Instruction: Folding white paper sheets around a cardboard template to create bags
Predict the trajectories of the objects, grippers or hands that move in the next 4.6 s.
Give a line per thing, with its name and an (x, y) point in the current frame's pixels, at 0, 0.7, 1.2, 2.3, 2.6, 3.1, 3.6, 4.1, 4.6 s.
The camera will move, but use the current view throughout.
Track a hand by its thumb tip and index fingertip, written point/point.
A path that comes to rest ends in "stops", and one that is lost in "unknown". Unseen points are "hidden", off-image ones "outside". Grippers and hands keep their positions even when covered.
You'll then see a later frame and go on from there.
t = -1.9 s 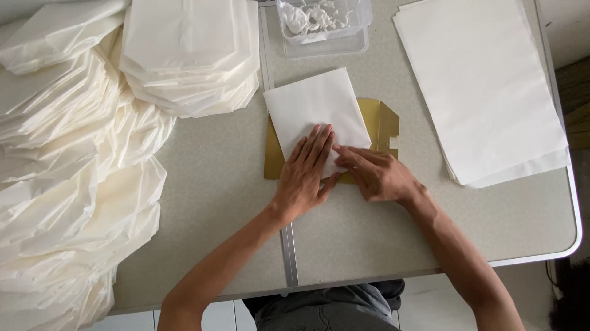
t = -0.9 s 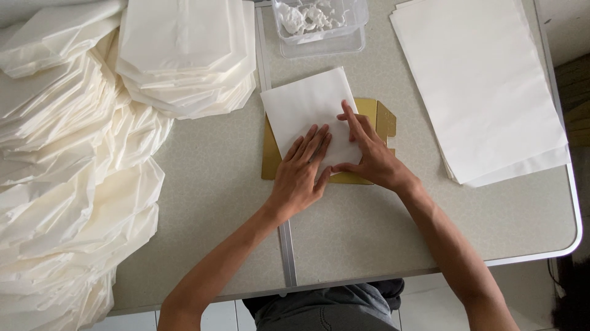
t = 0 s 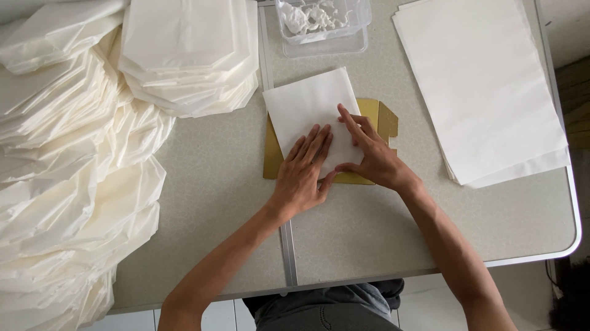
right hand: (334, 173)/(341, 106) (331, 160)/(356, 99) (362, 139)/(367, 100) (332, 163)/(353, 100) (329, 163)/(350, 104) (364, 145)/(362, 107) (347, 168)/(355, 110) (335, 156)/(352, 107) (332, 165)/(349, 102)

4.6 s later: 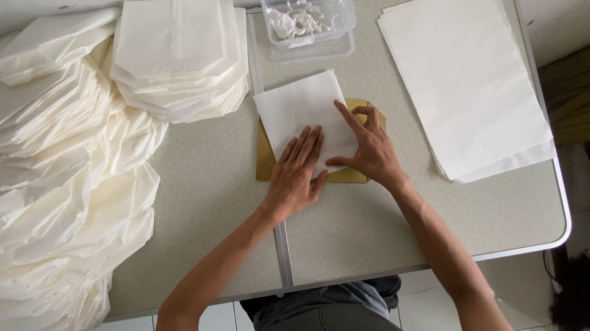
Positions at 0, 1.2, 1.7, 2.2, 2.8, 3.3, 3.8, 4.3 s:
right hand: (323, 164)/(338, 103) (353, 146)/(356, 99) (322, 160)/(340, 105) (341, 152)/(349, 103) (364, 141)/(360, 97) (336, 170)/(342, 106) (321, 157)/(343, 104) (356, 137)/(354, 102)

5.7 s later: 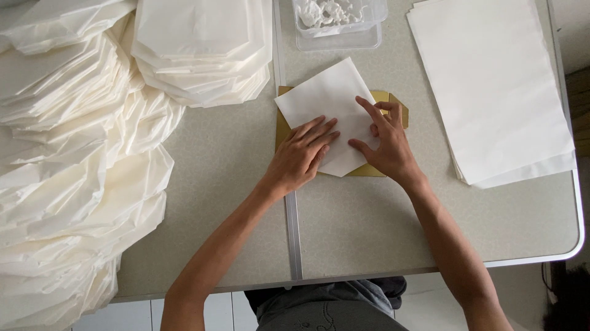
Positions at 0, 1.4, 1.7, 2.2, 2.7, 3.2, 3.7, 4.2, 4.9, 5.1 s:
folded white paper bag: (331, 116) (345, 107) stops
left hand: (327, 147)/(341, 134) (331, 159)/(336, 126) (333, 156)/(337, 126) (332, 154)/(336, 127) (333, 153)/(336, 127) (332, 151)/(335, 127) (334, 152)/(335, 128) (324, 147)/(336, 127) stops
right hand: (349, 143)/(360, 99) (325, 154)/(350, 98) (324, 160)/(347, 98) (339, 170)/(348, 103) (323, 164)/(350, 98) (349, 162)/(362, 95) (356, 139)/(361, 95) (357, 165)/(360, 99) (344, 173)/(353, 101) (333, 178)/(346, 108)

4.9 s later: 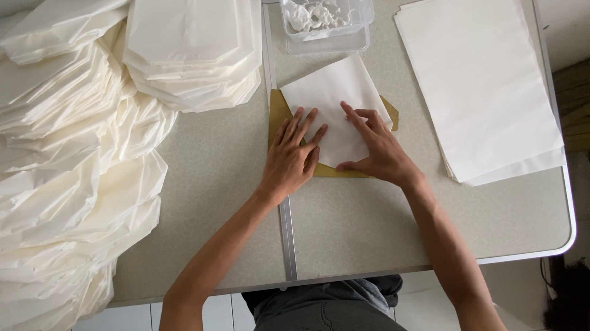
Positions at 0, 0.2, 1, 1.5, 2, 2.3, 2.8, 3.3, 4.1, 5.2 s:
left hand: (316, 148)/(328, 129) (317, 148)/(328, 128) (320, 148)/(330, 128) (309, 140)/(316, 117) (305, 139)/(301, 114) (319, 146)/(288, 105) (314, 138)/(288, 101) (325, 161)/(316, 108) (321, 161)/(318, 114) (329, 168)/(332, 160)
right hand: (336, 174)/(343, 103) (326, 178)/(336, 110) (331, 168)/(335, 115) (345, 146)/(346, 106) (346, 145)/(350, 100) (334, 153)/(347, 101) (324, 169)/(339, 107) (325, 164)/(339, 105) (345, 147)/(349, 99) (386, 114)/(401, 82)

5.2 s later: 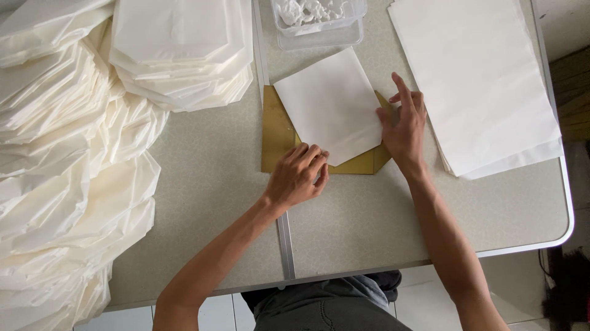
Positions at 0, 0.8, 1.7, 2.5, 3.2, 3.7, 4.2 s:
folded white paper bag: (331, 106) (319, 104) (322, 104) (323, 104) (323, 104) (323, 105) (330, 104)
gold cardboard template: (327, 131) (329, 123) stops
left hand: (324, 166)/(327, 158) (332, 163)/(329, 145) (311, 154)/(329, 136) (315, 152)/(330, 136) (325, 157)/(333, 136) (326, 160)/(336, 142) (327, 153)/(333, 133)
right hand: (381, 110)/(395, 76) (335, 141)/(353, 95) (326, 157)/(340, 99) (338, 157)/(350, 92) (364, 152)/(355, 97) (352, 147)/(353, 101) (348, 160)/(347, 101)

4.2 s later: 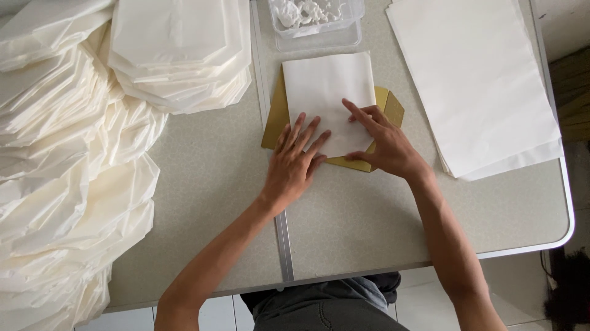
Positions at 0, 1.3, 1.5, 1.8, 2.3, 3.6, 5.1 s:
left hand: (326, 154)/(332, 133) (309, 155)/(321, 124) (312, 155)/(320, 123) (326, 154)/(324, 124) (340, 172)/(346, 136) (340, 174)/(350, 146) (340, 172)/(350, 145)
right hand: (347, 160)/(346, 102) (319, 151)/(342, 89) (321, 146)/(342, 92) (352, 135)/(356, 89) (357, 137)/(351, 99) (365, 139)/(360, 96) (350, 141)/(349, 102)

